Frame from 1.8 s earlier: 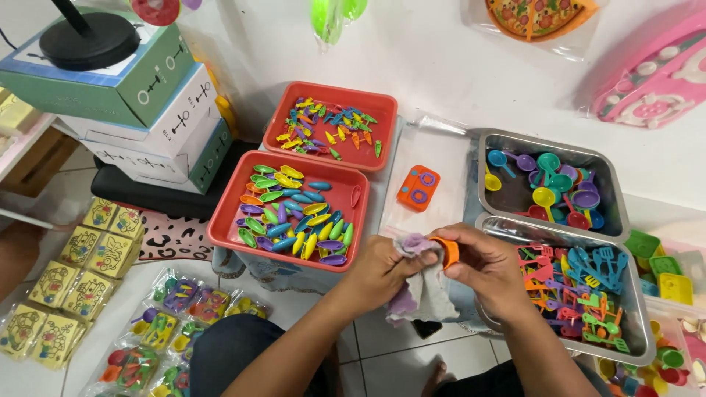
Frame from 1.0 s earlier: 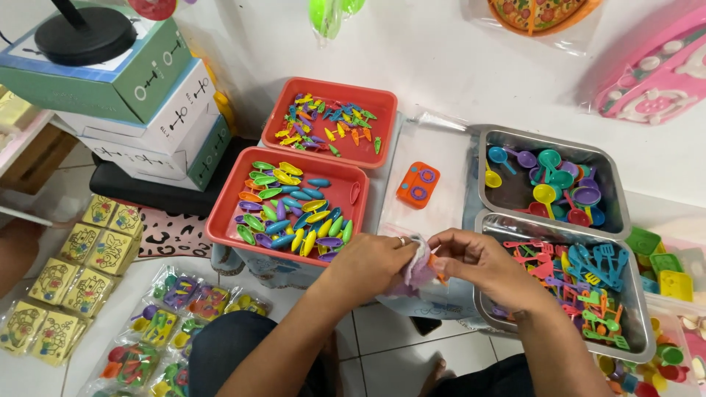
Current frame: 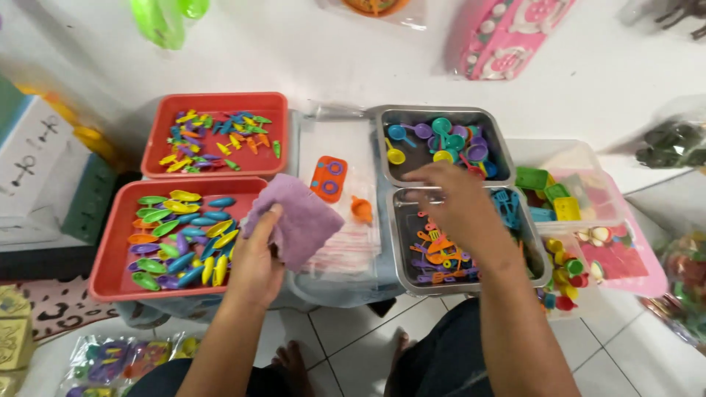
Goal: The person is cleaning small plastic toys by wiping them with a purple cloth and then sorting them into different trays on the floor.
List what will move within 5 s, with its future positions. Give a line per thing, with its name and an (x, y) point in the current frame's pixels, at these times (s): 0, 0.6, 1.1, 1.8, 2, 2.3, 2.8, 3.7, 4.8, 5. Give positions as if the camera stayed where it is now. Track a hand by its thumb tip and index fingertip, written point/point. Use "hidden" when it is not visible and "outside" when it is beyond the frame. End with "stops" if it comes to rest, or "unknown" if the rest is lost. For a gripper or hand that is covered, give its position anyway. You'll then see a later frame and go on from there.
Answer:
purple cloth: (296, 221) (281, 211) (304, 215) (253, 194) (250, 194) (244, 196) (287, 213) (330, 251) (339, 255) (341, 247)
pink toy utensil set: hidden (436, 212) (373, 200) (304, 225) (304, 225) (300, 232) (335, 205) (351, 230) (352, 233) (357, 234)
left hand: (278, 206)/(278, 204) (255, 197)/(261, 191) (306, 203)/(306, 203) (229, 189)/(242, 197) (227, 193)/(241, 199) (216, 192)/(240, 199) (263, 202)/(280, 205) (321, 238)/(329, 230) (323, 258)/(334, 245) (335, 249)/(334, 244)
right hand: (414, 196)/(405, 180) (426, 218)/(432, 205) (388, 183)/(381, 169) (378, 214)/(380, 203) (311, 242)/(306, 224) (307, 236)/(312, 230) (361, 174)/(360, 173) (351, 236)/(340, 219) (352, 237)/(344, 225) (355, 227)/(352, 220)

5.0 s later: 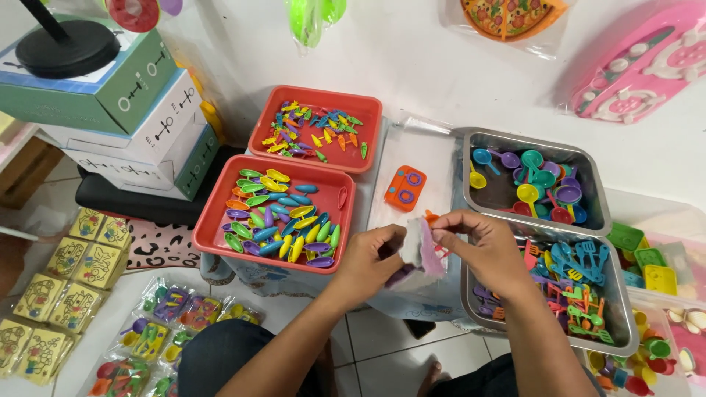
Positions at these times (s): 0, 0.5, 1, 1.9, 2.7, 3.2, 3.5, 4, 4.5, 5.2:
purple cloth: (419, 254) (407, 238) (412, 235) (398, 244) (396, 228) (379, 234) (405, 243) (395, 245) (390, 241) (412, 258)
pink toy utensil set: (440, 245) (433, 237) (432, 215) (420, 222) (422, 213) (437, 201) (419, 206) (400, 202) (405, 198) (440, 251)
left hand: (413, 254)/(413, 249) (396, 240)/(397, 240) (401, 245)/(402, 229) (404, 243)/(393, 232) (386, 244)/(389, 215) (348, 208)/(376, 207) (389, 244)/(396, 245) (399, 225)/(399, 224) (372, 217)/(385, 224) (417, 252)/(417, 255)
right hand: (436, 238)/(433, 231) (440, 241)/(438, 234) (445, 222)/(446, 214) (429, 239)/(426, 227) (441, 224)/(440, 216) (465, 211)/(466, 207) (443, 215)/(446, 213) (410, 233)/(430, 201) (415, 243)/(424, 205) (442, 234)/(445, 196)

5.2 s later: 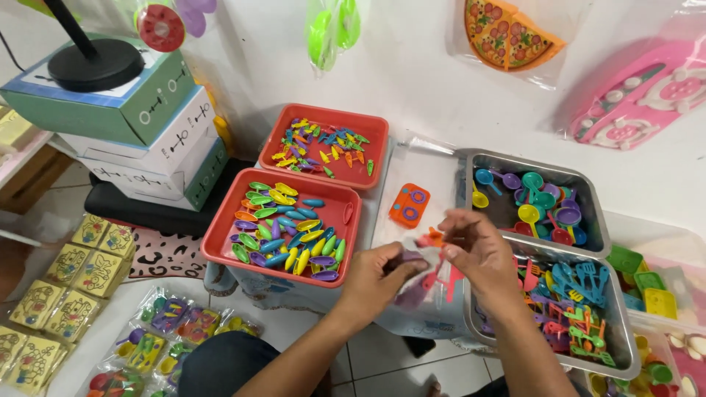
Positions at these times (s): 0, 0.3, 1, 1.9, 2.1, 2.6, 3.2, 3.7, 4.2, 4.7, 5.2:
purple cloth: (416, 273) (424, 280) (410, 259) (409, 279) (410, 276) (384, 236) (398, 239) (490, 209) (520, 206) (512, 208) (507, 207)
pink toy utensil set: (443, 268) (458, 281) (438, 243) (434, 253) (434, 248) (460, 234) (440, 226) (424, 220) stops
left hand: (420, 268)/(420, 271) (429, 285)/(431, 269) (409, 246)/(409, 251) (416, 262)/(405, 266) (421, 258)/(410, 261) (371, 212)/(375, 215) (375, 233)/(385, 225) (415, 249)/(429, 232) (320, 130)/(321, 124) (328, 144)/(326, 141) (362, 138)/(360, 126)
right hand: (445, 252)/(449, 214) (443, 258)/(444, 229) (455, 243)/(455, 235) (450, 242)/(447, 238) (446, 239)/(447, 234) (481, 226)/(478, 225) (436, 237)/(459, 216) (534, 201)/(522, 190) (546, 200)/(540, 187) (534, 200)/(527, 188) (520, 189)/(525, 187)

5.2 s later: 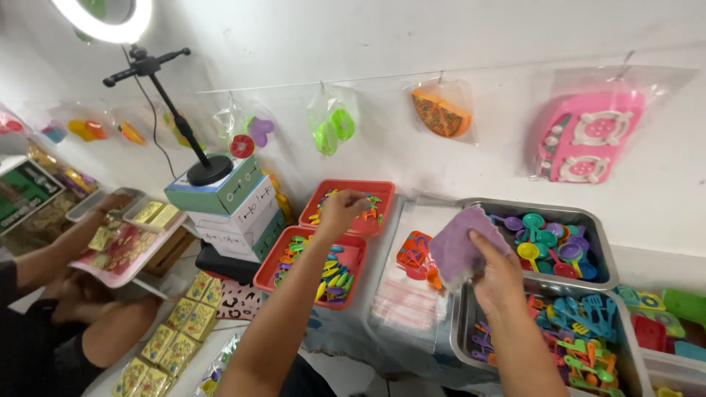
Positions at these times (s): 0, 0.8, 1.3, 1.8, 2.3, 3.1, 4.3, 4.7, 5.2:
purple cloth: (466, 245) (431, 251) (432, 255) (421, 263) (430, 259) (422, 261) (449, 277) (460, 262) (476, 247)
small blue toy vegetable piece: (368, 201) hidden hidden hidden hidden (418, 254) (443, 264) (415, 244) (406, 273)
left hand: (364, 206)/(364, 198) (407, 257)/(413, 241) (412, 263)/(415, 242) (405, 258)/(406, 243) (409, 262)/(408, 246) (406, 258)/(402, 243) (411, 266)/(417, 245) (401, 254)/(404, 237) (400, 265)/(402, 248)
right hand: (470, 229)/(479, 227) (434, 248)/(434, 226) (430, 258)/(430, 252) (427, 262)/(423, 252) (425, 260)/(428, 255) (421, 265)/(424, 251) (451, 276)/(449, 250) (476, 251)/(466, 247) (486, 235)/(487, 228)

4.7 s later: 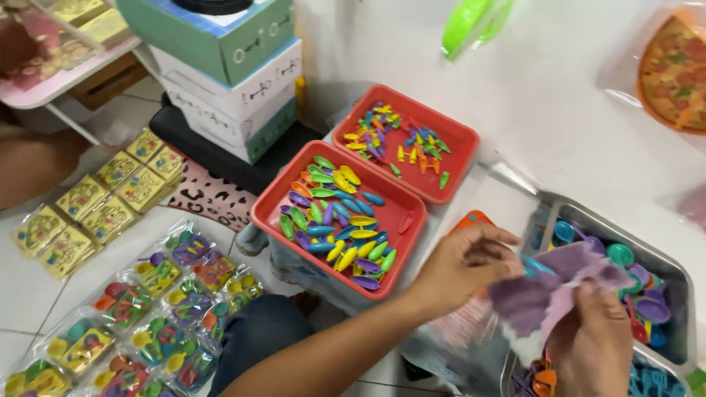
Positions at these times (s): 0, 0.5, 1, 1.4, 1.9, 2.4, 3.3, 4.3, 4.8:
purple cloth: (554, 291) (587, 284) (598, 282) (584, 279) (566, 274) (505, 274) (502, 304) (508, 307) (517, 313)
small blue toy vegetable piece: (536, 266) (481, 279) (472, 269) (472, 269) hidden hidden hidden hidden hidden
yellow toy corn piece: hidden hidden hidden hidden (513, 260) (494, 269) hidden hidden hidden
left hand: (511, 273)/(516, 245) (478, 267)/(488, 245) (397, 204)/(419, 191) (373, 225)/(377, 210) (500, 266)/(506, 247) (516, 283)/(510, 264) (503, 289)/(503, 282) (489, 298)/(519, 266) (511, 299)/(523, 266)
right hand: (586, 290)/(576, 279) (620, 281)/(612, 264) (645, 285)/(629, 270) (624, 278)/(613, 262) (588, 277)/(580, 265) (509, 292)/(512, 262) (508, 314)/(513, 277) (514, 292)/(527, 268) (527, 287)/(531, 271)

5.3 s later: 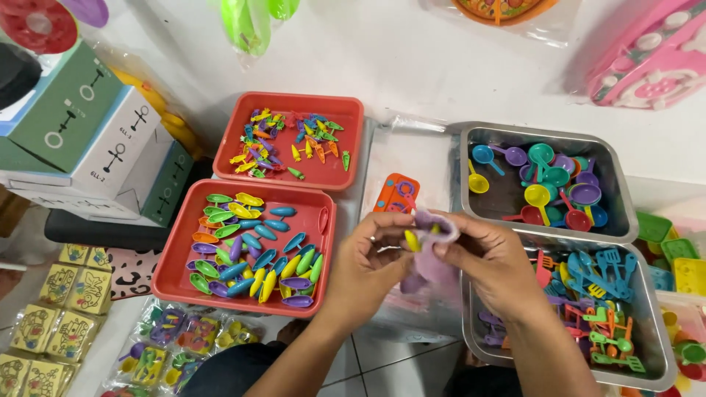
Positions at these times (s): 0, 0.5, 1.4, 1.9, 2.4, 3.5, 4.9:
purple cloth: (434, 254) (444, 271) (425, 243) (437, 250) (449, 258) (448, 268) (415, 224)
yellow toy corn piece: (413, 239) (418, 251) (409, 235) (402, 226) (423, 227) (431, 260) hidden
left hand: (413, 266)/(410, 221) (423, 277)/(418, 226) (407, 251)/(396, 224) (408, 248)/(406, 229) (411, 258)/(414, 215) (426, 262)/(431, 269) (386, 228)/(390, 219)
right hand: (437, 254)/(428, 216) (445, 255)/(439, 240) (412, 269)/(414, 221) (419, 254)/(424, 229) (434, 239)/(437, 230) (458, 234)/(452, 273) (444, 240)/(442, 201)

